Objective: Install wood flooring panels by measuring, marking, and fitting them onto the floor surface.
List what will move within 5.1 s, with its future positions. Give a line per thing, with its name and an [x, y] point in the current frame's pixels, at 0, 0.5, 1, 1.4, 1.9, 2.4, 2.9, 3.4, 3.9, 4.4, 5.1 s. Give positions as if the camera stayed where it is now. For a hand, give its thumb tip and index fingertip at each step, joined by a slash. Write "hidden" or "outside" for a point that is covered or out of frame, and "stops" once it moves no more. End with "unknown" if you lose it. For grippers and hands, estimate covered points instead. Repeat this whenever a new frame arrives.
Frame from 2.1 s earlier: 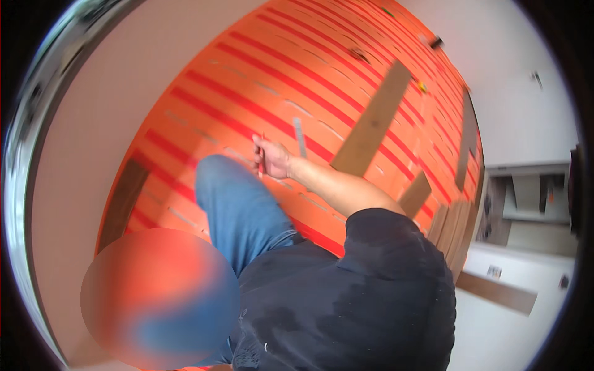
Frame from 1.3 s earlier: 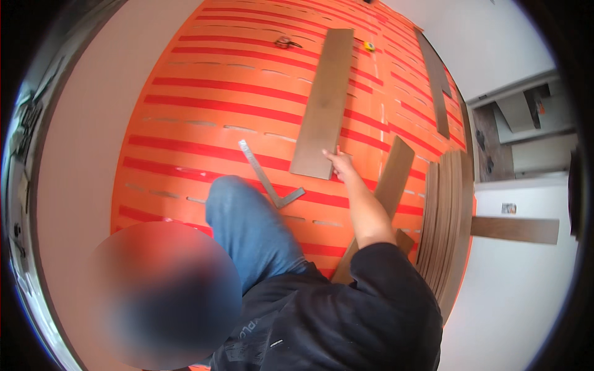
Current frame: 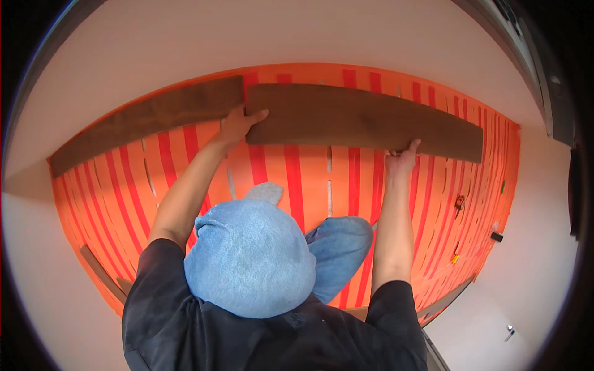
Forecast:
wide brown flooring plank: [371, 119] [360, 89] [362, 82] [347, 86] [364, 126] [362, 141] [356, 139] [354, 140] stops
narrow brown flooring plank: [139, 118] [139, 118] [139, 118] [139, 118] [143, 121] [149, 144] stops
red carpenter pencil: [394, 153] [388, 128] [372, 123] [380, 127] [395, 162] [389, 176] [384, 177] stops
left hand: [265, 113]/[257, 111] [257, 124]/[258, 133] [248, 121]/[252, 133] [255, 122]/[257, 137] [228, 121]/[225, 80] [232, 162]/[233, 122] [249, 163]/[243, 125] stops
right hand: [418, 139]/[408, 135] [405, 110]/[394, 105] [393, 107]/[382, 107] [394, 108]/[388, 108] [412, 146]/[406, 144] [409, 158]/[403, 153] [402, 160]/[397, 154] [400, 161]/[395, 154] stops

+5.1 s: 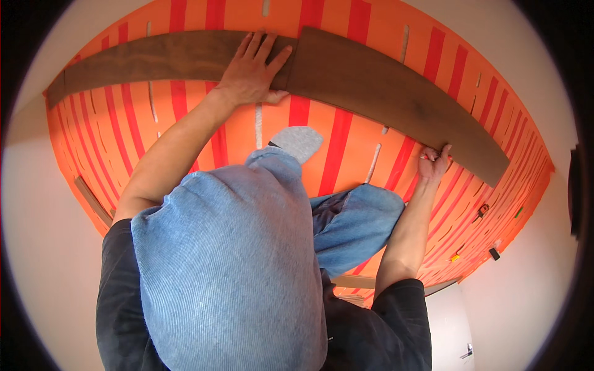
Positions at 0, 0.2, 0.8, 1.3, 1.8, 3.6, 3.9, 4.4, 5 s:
red carpenter pencil: [428, 157] [425, 159] [422, 124] hidden hidden hidden hidden hidden hidden
left hand: [285, 90]/[290, 49] [284, 90]/[288, 50] [278, 86]/[282, 48] [286, 94]/[295, 73] [288, 93]/[297, 71] [283, 92]/[290, 71] [284, 92]/[291, 71] [272, 90]/[279, 69] [255, 87]/[255, 67]
right hand: [452, 146]/[447, 138] [448, 143]/[440, 139] [416, 129]/[435, 97] [433, 120]/[453, 94] [436, 102]/[448, 92] [437, 97]/[451, 97] [438, 97]/[449, 95] [436, 96]/[445, 91] [434, 97]/[447, 95]

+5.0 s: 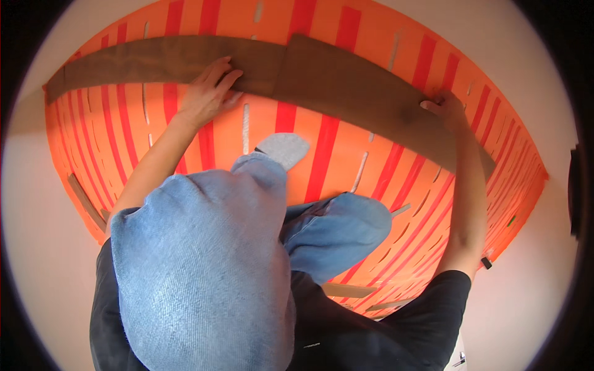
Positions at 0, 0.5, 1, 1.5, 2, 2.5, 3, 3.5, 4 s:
wide brown flooring plank: [392, 109] [392, 108] [392, 108] [392, 108] [394, 104] [391, 101] [387, 103] [388, 102] [372, 100]
red carpenter pencil: hidden hidden [418, 57] [406, 41] [406, 41] [406, 41] [406, 41] [406, 41] [408, 33]
left hand: [241, 93]/[242, 72] [206, 98]/[174, 89] [231, 96]/[196, 90] [242, 98]/[198, 92] [236, 59]/[211, 46] [232, 57]/[213, 41] [233, 61]/[214, 42] [232, 58]/[218, 40] [256, 85]/[236, 70]
right hand: [423, 104]/[436, 103] [419, 106]/[428, 99] [410, 62]/[413, 57] [400, 146]/[406, 96] [447, 126]/[459, 114] [449, 93]/[451, 101] [448, 91]/[449, 102] [445, 88]/[449, 97] [425, 48]/[426, 42]

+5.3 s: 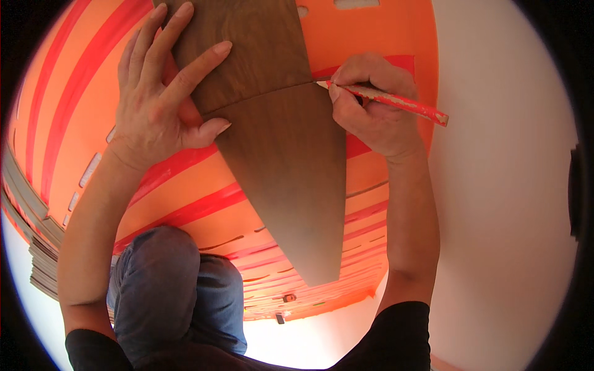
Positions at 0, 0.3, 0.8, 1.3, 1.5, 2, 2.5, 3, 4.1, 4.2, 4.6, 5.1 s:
red carpenter pencil: [382, 98] [381, 98] [382, 99] [383, 98] [382, 98] [382, 100] [383, 102] [336, 282] [228, 265] [234, 296] [301, 289] [286, 288]
steel try square: hidden hidden hidden hidden hidden hidden hidden hidden [235, 262] [225, 289] [279, 293] [299, 284]
left hand: [234, 116]/[227, 41] [234, 116]/[227, 43] [233, 116]/[226, 42] [231, 115]/[225, 43] [231, 116]/[225, 44] [232, 116]/[227, 43] [226, 116]/[224, 47] [226, 115]/[234, 52] [223, 3]/outside [234, 24]/outside [281, 256]/[299, 248] [314, 275]/[315, 280]
right hand: [335, 93]/[341, 88] [336, 92]/[341, 88] [337, 93]/[343, 93] [344, 90]/[343, 88] [339, 93]/[342, 91] [344, 92]/[344, 91] [344, 91]/[344, 91] [340, 250]/[339, 238] [229, 266]/[228, 268] [238, 289]/[239, 291] [300, 284]/[304, 285] [290, 282]/[295, 287]

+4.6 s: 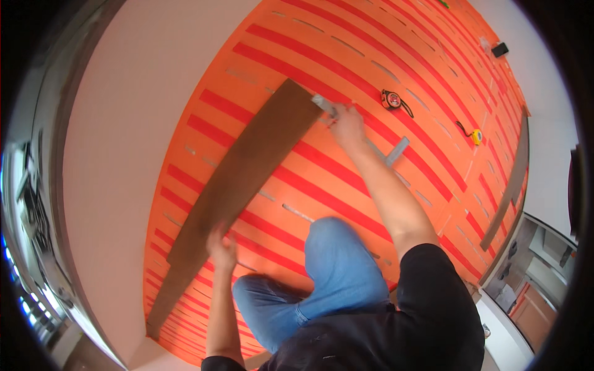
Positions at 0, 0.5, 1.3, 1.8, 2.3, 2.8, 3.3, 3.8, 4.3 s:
red carpenter pencil: [338, 116] [351, 133] [342, 137] stops
steel try square: [364, 139] [334, 120] [324, 121] stops
left hand: [230, 233]/[221, 223] [296, 123]/[310, 108] [293, 121]/[302, 107] stops
right hand: [335, 117]/[337, 108] [340, 132]/[348, 118] [330, 135]/[334, 123] stops

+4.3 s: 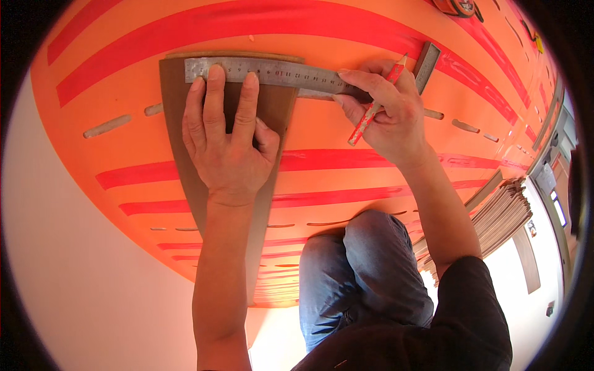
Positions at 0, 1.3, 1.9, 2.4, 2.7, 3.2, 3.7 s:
red carpenter pencil: [378, 100] [379, 99] [377, 99] [379, 99] [381, 101] [392, 107] outside
steel try square: [314, 78] [316, 79] [314, 79] [314, 78] [322, 80] [343, 77] [355, 66]
right hand: [347, 98]/[345, 75] [348, 98]/[346, 75] [348, 98]/[346, 74] [347, 97]/[346, 74] [348, 98]/[346, 75] [357, 91]/[352, 65] [176, 40]/[183, 43]

